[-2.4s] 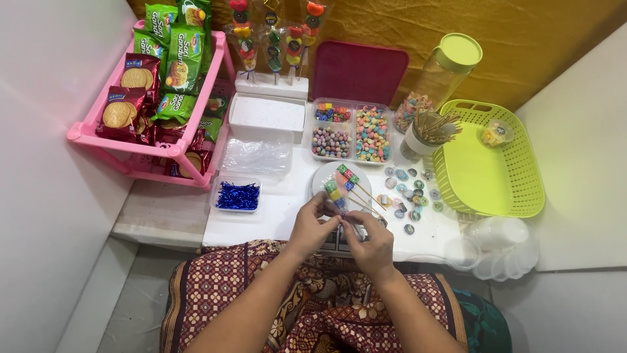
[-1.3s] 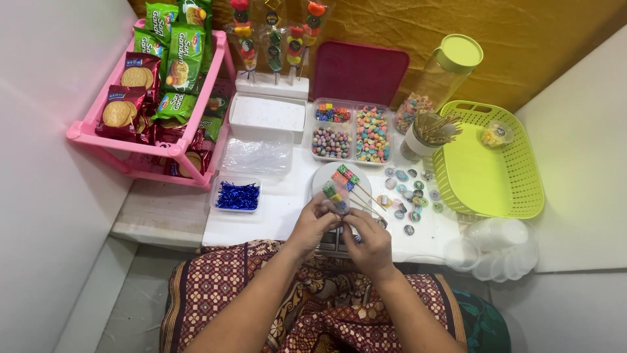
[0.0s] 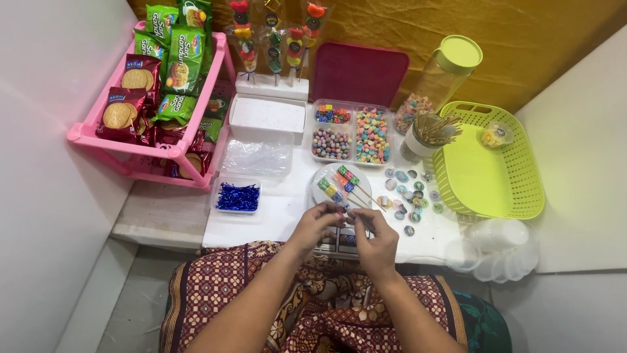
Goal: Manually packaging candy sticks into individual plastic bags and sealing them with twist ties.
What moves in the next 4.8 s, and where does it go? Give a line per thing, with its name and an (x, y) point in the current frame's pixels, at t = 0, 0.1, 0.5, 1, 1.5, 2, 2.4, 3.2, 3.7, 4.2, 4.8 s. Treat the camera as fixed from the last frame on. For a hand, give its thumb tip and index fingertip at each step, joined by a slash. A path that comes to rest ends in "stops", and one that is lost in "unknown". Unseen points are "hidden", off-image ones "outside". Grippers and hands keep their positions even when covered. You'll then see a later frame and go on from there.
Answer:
bagged candy stick with green, yellow and blue cubes: (332, 193) (331, 194) (328, 197) (327, 197) (326, 198) (329, 195) (335, 193) (336, 208) (340, 204) (351, 214) (345, 212)
left hand: (342, 215)/(343, 210) (338, 213)/(342, 210) (334, 211)/(340, 220) (336, 213)/(336, 216) (334, 214)/(338, 216) (340, 213)/(338, 213) (345, 215)/(342, 207) (332, 206)/(329, 198) (343, 225)/(335, 197) (348, 238)/(349, 206) (343, 220)/(339, 203)
right hand: (356, 217)/(352, 211) (355, 217)/(352, 212) (352, 218)/(350, 214) (351, 220)/(348, 216) (352, 220)/(347, 217) (354, 220)/(349, 215) (357, 218)/(353, 212) (343, 230)/(340, 218) (350, 228)/(344, 219) (353, 215)/(356, 209) (362, 214)/(356, 209)

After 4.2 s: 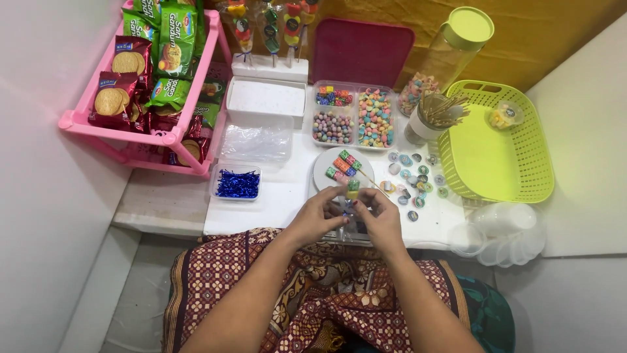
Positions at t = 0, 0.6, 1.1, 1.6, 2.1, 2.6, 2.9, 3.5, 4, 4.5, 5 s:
bagged candy stick with green, yellow and blue cubes: (350, 199) (343, 197) (333, 189) (335, 189) (346, 194) (343, 200) (348, 203) (346, 201) (348, 204) stops
small dark round sticker: hidden hidden hidden (412, 189) (369, 196) (351, 200) hidden hidden hidden hidden (349, 205)
left hand: (347, 223)/(348, 191) (342, 205)/(338, 188) (336, 197)/(331, 183) (335, 198)/(331, 184) (343, 206)/(344, 184) (347, 203)/(345, 198) (350, 202)/(348, 200) (344, 200)/(345, 197) stops
right hand: (352, 200)/(355, 194) (361, 199)/(356, 194) (413, 199)/(411, 195) (414, 198)/(411, 193) (375, 203)/(369, 188) (363, 204)/(350, 198) (360, 203)/(356, 193) (344, 203)/(360, 194) (350, 204)/(355, 196) stops

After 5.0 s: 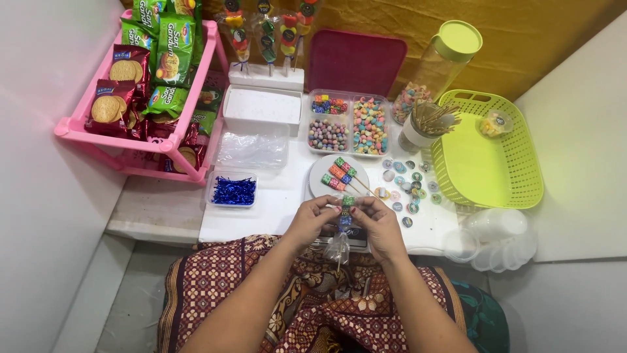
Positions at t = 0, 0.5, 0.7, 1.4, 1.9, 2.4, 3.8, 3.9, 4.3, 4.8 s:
bagged candy stick with green, yellow and blue cubes: (346, 213) (355, 205) (356, 203) (349, 206) (348, 207) (350, 206) (350, 214) (351, 215) (350, 216) (359, 198)
small dark round sticker: (346, 212) (355, 203) (357, 200) (352, 204) (348, 207) hidden hidden hidden hidden (360, 196)
left hand: (339, 209)/(341, 204) (344, 213)/(342, 196) (352, 230)/(350, 214) (347, 212)/(342, 210) (342, 210)/(340, 203) (342, 207)/(345, 197) (344, 215)/(339, 189) (346, 214)/(341, 190) (344, 212)/(342, 188) (354, 230)/(351, 222)
right hand: (347, 208)/(352, 201) (361, 200)/(365, 193) (362, 201)/(367, 191) (350, 211)/(356, 193) (351, 210)/(355, 193) (352, 210)/(358, 194) (348, 209)/(351, 200) (349, 207)/(351, 203) (346, 208)/(348, 206) (371, 195)/(368, 188)

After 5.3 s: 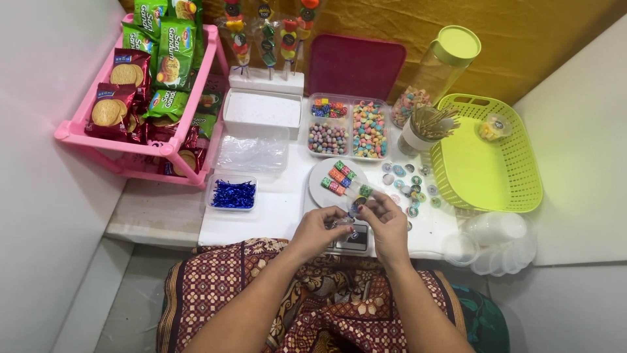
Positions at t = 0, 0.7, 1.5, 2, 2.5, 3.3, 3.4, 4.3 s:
bagged candy stick with green, yellow and blue cubes: (360, 202) (364, 205) (287, 133) (245, 43) (236, 59) (236, 81) (235, 80) (240, 86)
small dark round sticker: (361, 201) (364, 204) (287, 130) (245, 41) (236, 59) (236, 82) (236, 80) (240, 86)
left hand: (352, 232)/(350, 224) (351, 233)/(350, 222) (295, 168)/(291, 159) (249, 91)/(244, 80) (246, 101)/(237, 85) (246, 116)/(239, 103) (245, 115)/(238, 102) (283, 178)/(273, 165)
right hand: (359, 208)/(369, 193) (367, 200)/(372, 186) (355, 198)/(351, 192) (354, 209)/(350, 201) (355, 233)/(350, 226) (353, 238)/(348, 231) (352, 237)/(347, 230) (352, 230)/(347, 222)

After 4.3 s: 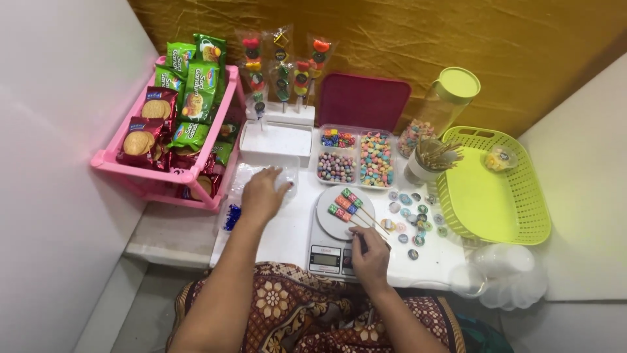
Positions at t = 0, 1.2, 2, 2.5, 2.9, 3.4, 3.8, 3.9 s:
candy stick with green, orange and pink cubes: (340, 213) (340, 213) (340, 213) (340, 213) (333, 205) (330, 210) (318, 209) (317, 210)
clear plastic bag: (269, 178) (340, 209) (323, 207) (306, 198) (304, 197) (306, 198) (327, 210) (330, 210)
left hand: (289, 184)/(279, 171) (350, 247)/(351, 235) (317, 206)/(314, 209) (303, 196)/(302, 202) (298, 194)/(297, 199) (302, 197)/(300, 201) (326, 211)/(319, 204) (327, 213)/(319, 205)
right hand: (355, 238)/(351, 230) (364, 223)/(359, 213) (360, 217)/(356, 213) (372, 220)/(372, 216) (380, 220)/(378, 217) (378, 221)/(375, 218) (366, 221)/(363, 218) (364, 221)/(362, 217)

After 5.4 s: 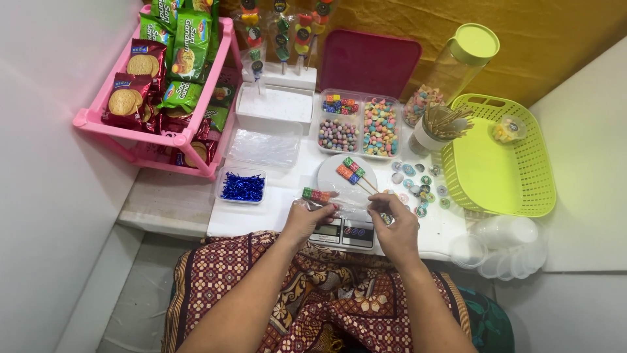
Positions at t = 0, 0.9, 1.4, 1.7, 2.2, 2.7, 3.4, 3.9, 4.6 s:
candy stick with green, orange and pink cubes: (316, 195) (320, 197) (333, 188) stops
clear plastic bag: (335, 202) (339, 202) (347, 194) stops
blue twist tie: hidden hidden hidden hidden (245, 177) (243, 165) (338, 213) (341, 218) (342, 219)
left hand: (338, 207)/(333, 199) (338, 209)/(333, 207) (253, 185)/(252, 177) (252, 192)/(252, 187) (246, 181)/(247, 178) (238, 164)/(237, 160) (334, 207)/(332, 202) (338, 212)/(337, 209) (344, 226)/(344, 217)
right hand: (370, 213)/(369, 200) (367, 209)/(369, 190) (374, 206)/(377, 192) (382, 204)/(383, 192) (382, 203)/(379, 194) (385, 204)/(381, 196) (347, 223)/(342, 218) (341, 229)/(345, 228) (345, 228)/(346, 225)

